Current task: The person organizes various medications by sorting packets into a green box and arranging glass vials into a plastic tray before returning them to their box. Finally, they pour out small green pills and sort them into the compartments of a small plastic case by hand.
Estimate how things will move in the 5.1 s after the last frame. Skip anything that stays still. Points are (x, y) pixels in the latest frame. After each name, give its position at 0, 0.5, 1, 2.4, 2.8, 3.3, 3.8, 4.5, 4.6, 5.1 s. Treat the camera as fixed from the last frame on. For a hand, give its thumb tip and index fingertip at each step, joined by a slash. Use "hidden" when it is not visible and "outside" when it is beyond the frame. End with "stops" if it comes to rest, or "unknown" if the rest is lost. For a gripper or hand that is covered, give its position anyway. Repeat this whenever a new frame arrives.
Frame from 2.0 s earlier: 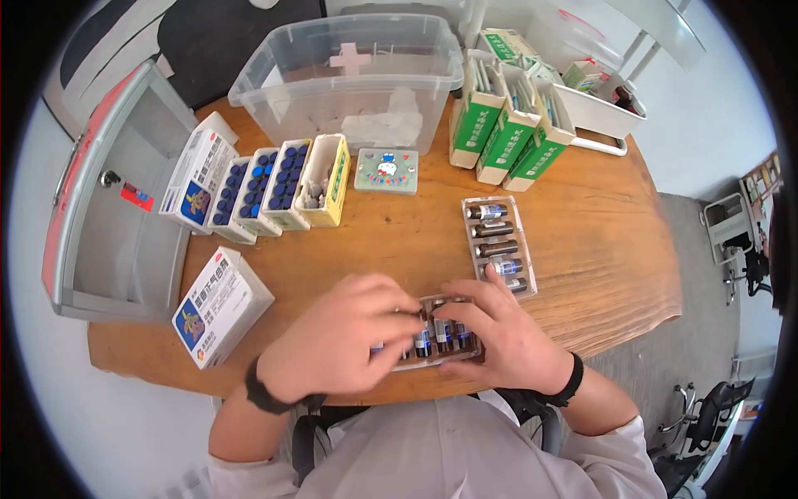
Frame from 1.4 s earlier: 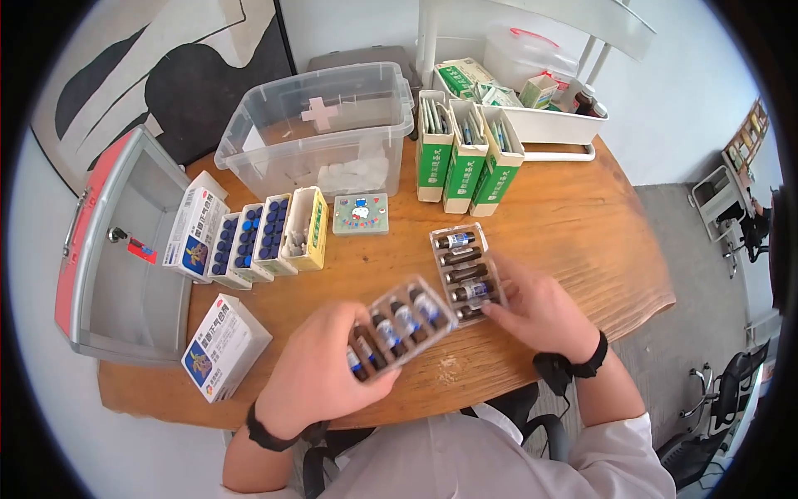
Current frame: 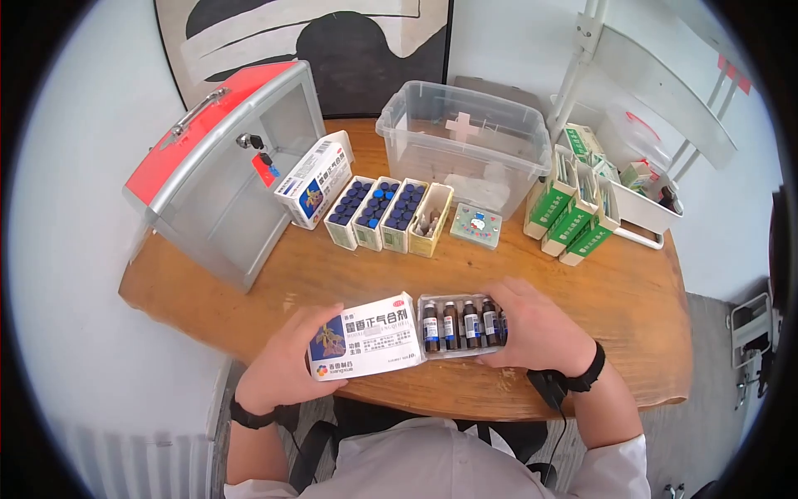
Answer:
clear plastic tray of vials: (459, 324) (464, 348) (463, 355) (461, 342) (472, 330) hidden hidden hidden hidden hidden
white medicine box with blue picture: (364, 338) (379, 345) (385, 351) (395, 347) (413, 335) (391, 336) (280, 235) (318, 201) (322, 201) (324, 207)
open white vial carton with green landscape print: (349, 212) (349, 212) (349, 212) (349, 212) (349, 212) (349, 212) (349, 212) (349, 212) (349, 212) (343, 236)
left hand: (342, 381)/(342, 309) (352, 376)/(361, 312) (354, 381)/(368, 316) (363, 384)/(373, 322) (379, 378)/(362, 293) (372, 355)/(347, 304) (280, 280)/(249, 247) (320, 236)/(299, 195) (319, 229)/(308, 191) (337, 262)/(327, 259)
right hand: (483, 354)/(482, 295) (491, 374)/(484, 317) (478, 380)/(471, 320) (463, 382)/(488, 304) (466, 371)/(487, 286) (442, 365)/(451, 290) (467, 345)/(473, 262) (478, 337)/(471, 283) (479, 335)/(472, 284) (480, 335)/(471, 291)

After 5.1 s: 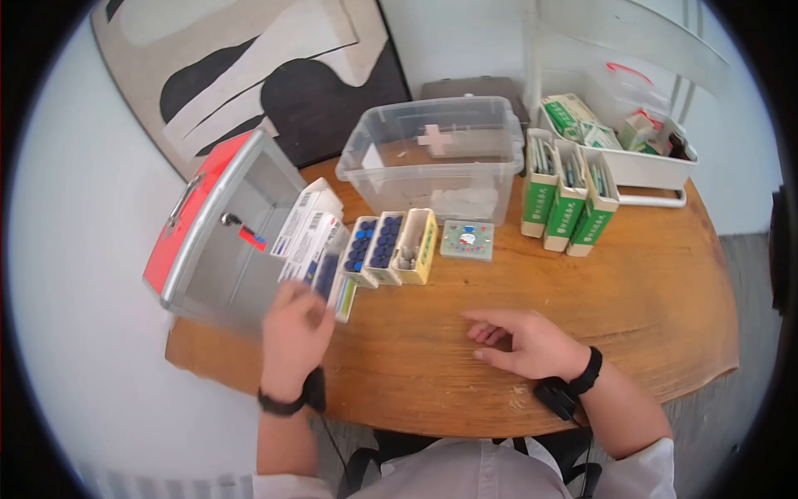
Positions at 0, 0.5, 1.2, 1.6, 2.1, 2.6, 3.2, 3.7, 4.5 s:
open white vial carton with green landscape print: (333, 283) (436, 387) (478, 326) (512, 324) (519, 340) (537, 317) (529, 334) stops
brown glass vial with blue cap: hidden hidden hidden (456, 345) (450, 345) (497, 342) (499, 343) (503, 347) hidden
brown glass vial with blue cap: hidden hidden hidden hidden (457, 326) (457, 326) (457, 326) (462, 348) (482, 335)
left hand: (329, 310)/(318, 310) (408, 410)/(385, 401) (462, 363)/(462, 307) (444, 375)/(450, 329) (443, 356)/(445, 338) (476, 357)/(492, 341) (471, 363)/(495, 360) (448, 348)/(465, 342) (478, 356)/(498, 339)
right hand: (479, 357)/(464, 313) (460, 412)/(447, 344) (502, 285)/(486, 298) (532, 287)/(511, 299) (541, 339)/(524, 306) (542, 345)/(537, 305) (543, 347)/(531, 310) (541, 353)/(533, 311) (535, 356)/(527, 318)

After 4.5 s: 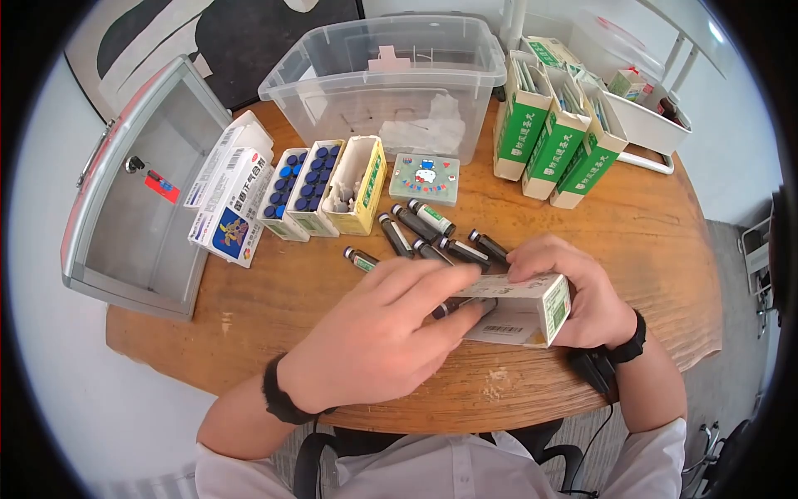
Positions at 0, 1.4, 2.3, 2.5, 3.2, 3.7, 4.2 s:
brown glass vial with blue cap: (364, 261) (479, 325) hidden hidden hidden hidden hidden
brown glass vial with blue cap: (430, 282) (430, 282) (427, 309) (472, 327) hidden hidden hidden
brown glass vial with blue cap: (434, 254) (434, 254) (434, 254) (434, 254) (434, 254) (437, 280) (503, 305)
left hand: (445, 335)/(474, 312) (450, 346)/(470, 318) (406, 313)/(411, 298) (452, 340)/(466, 324) (415, 274)/(438, 254) (424, 288)/(442, 267) (493, 345)/(525, 321)

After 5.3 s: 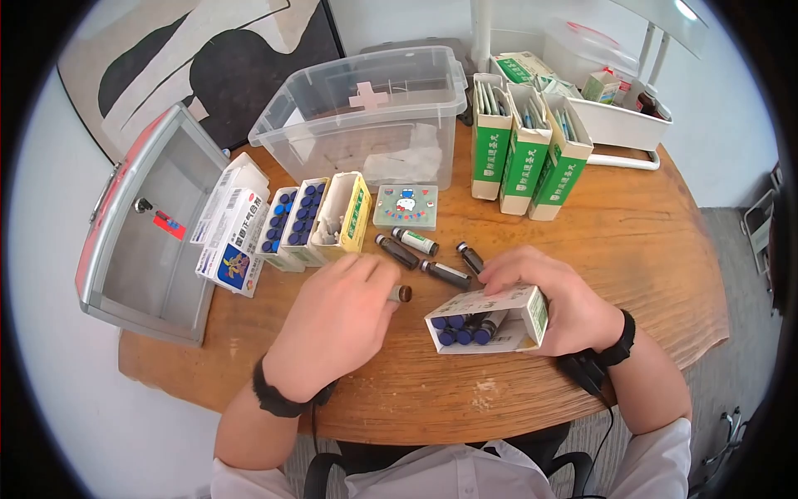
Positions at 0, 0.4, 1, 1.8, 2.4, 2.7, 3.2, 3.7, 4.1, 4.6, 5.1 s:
open white vial carton with green landscape print: (486, 321) (495, 319) (498, 316) (487, 318) (497, 315) (488, 327) (489, 329) (502, 317) (503, 314) (492, 316) (526, 309)
brown glass vial with blue cap: (397, 293) (482, 329) hidden hidden hidden hidden hidden hidden hidden hidden hidden
brown glass vial with blue cap: (445, 274) (445, 274) (445, 274) (451, 283) (509, 324) hidden hidden hidden hidden hidden hidden
brown glass vial with blue cap: (397, 251) (397, 251) (397, 251) (397, 251) (397, 251) (397, 251) (400, 287) (514, 332) hidden hidden hidden
brown glass vial with blue cap: (415, 241) (415, 241) (415, 241) (415, 241) (415, 241) (415, 241) (415, 241) (415, 241) (415, 241) (414, 257) hidden
left hand: (382, 298)/(388, 286) (464, 349)/(480, 323) (453, 353)/(489, 318) (423, 313)/(445, 295) (474, 357)/(510, 346) (396, 277)/(410, 247) (384, 294)/(402, 275) (474, 346)/(504, 324) (475, 347)/(510, 315) (396, 269)/(415, 255) (507, 357)/(533, 333)

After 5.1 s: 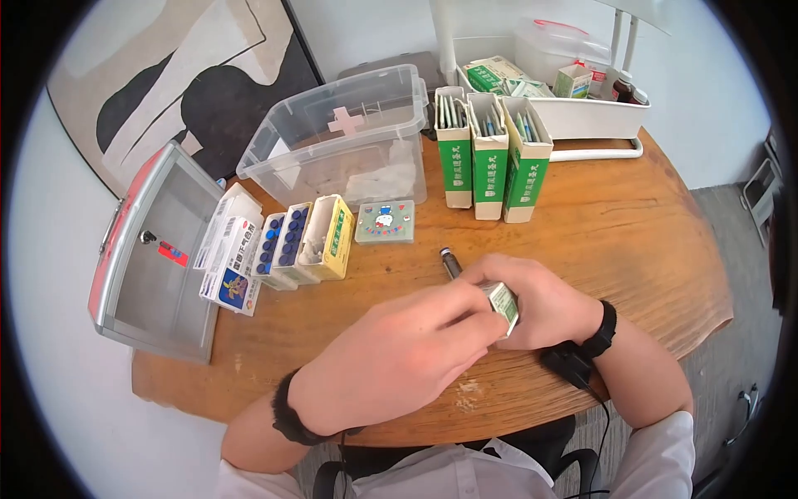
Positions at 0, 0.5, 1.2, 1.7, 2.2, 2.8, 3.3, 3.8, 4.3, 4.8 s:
open white vial carton with green landscape print: (491, 309) (463, 327) (477, 303) (457, 322) (231, 322) (241, 284) (250, 263) stops
open white vial carton with green landscape print: (273, 251) (273, 251) (273, 251) (273, 251) (273, 251) (273, 251) (274, 253) (269, 303) (366, 385) (428, 338)
brown glass vial with blue cap: (450, 263) (457, 275) (477, 293) hidden hidden hidden hidden hidden hidden hidden
left hand: (474, 356)/(493, 332) (442, 283)/(465, 268) (450, 309)/(481, 291) (435, 357)/(438, 303) (245, 339)/(224, 331) (259, 325)/(258, 316) (259, 307)/(261, 298) (258, 336)/(245, 336) (350, 417)/(314, 420) (414, 374)/(399, 350)
right hand: (486, 338)/(464, 291) (485, 343)/(464, 299) (477, 337)/(465, 287) (476, 343)/(454, 286) (472, 346)/(445, 290) (472, 344)/(445, 295) (473, 344)/(450, 296) (472, 345)/(450, 301) (456, 390)/(425, 324) (442, 331)/(441, 283)

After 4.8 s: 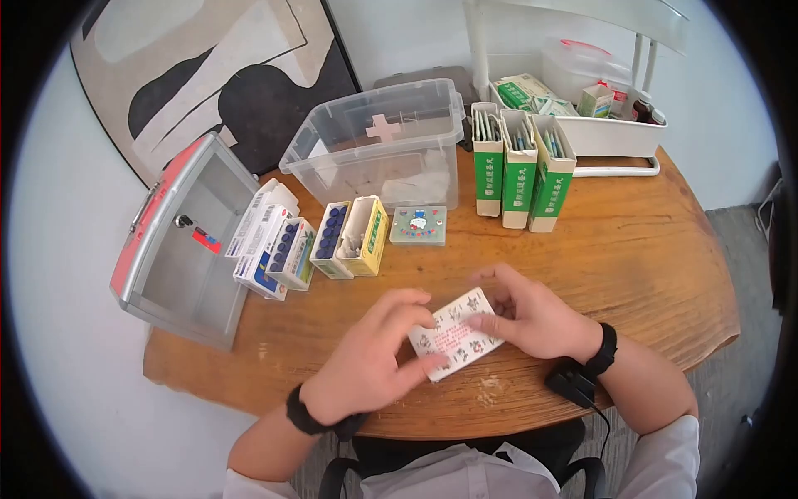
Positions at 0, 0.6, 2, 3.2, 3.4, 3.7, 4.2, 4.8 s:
open white vial carton with green landscape print: (455, 333) (443, 301) (484, 330) (484, 338) (484, 337) (487, 337) (485, 348) (496, 342)
brown glass vial with blue cap: hidden hidden (424, 312) (456, 344) (456, 344) hidden hidden hidden
brown glass vial with blue cap: hidden (380, 290) (380, 290) (387, 298) (376, 311) (453, 340) (467, 359) hidden
brown glass vial with blue cap: hidden hidden (400, 284) (400, 284) (400, 284) (400, 284) (412, 292) (474, 339)
left hand: (442, 365)/(430, 340) (435, 336)/(436, 286) (431, 370)/(437, 356) (376, 307)/(393, 290) (364, 316)/(374, 300) (436, 370)/(449, 344) (399, 299)/(411, 285) (447, 368)/(460, 349)
right hand: (470, 326)/(470, 283) (489, 267)/(481, 260) (508, 346)/(484, 305) (502, 356)/(491, 312) (503, 354)/(492, 312) (504, 356)/(488, 312) (506, 367)/(481, 323) (505, 364)/(482, 318)

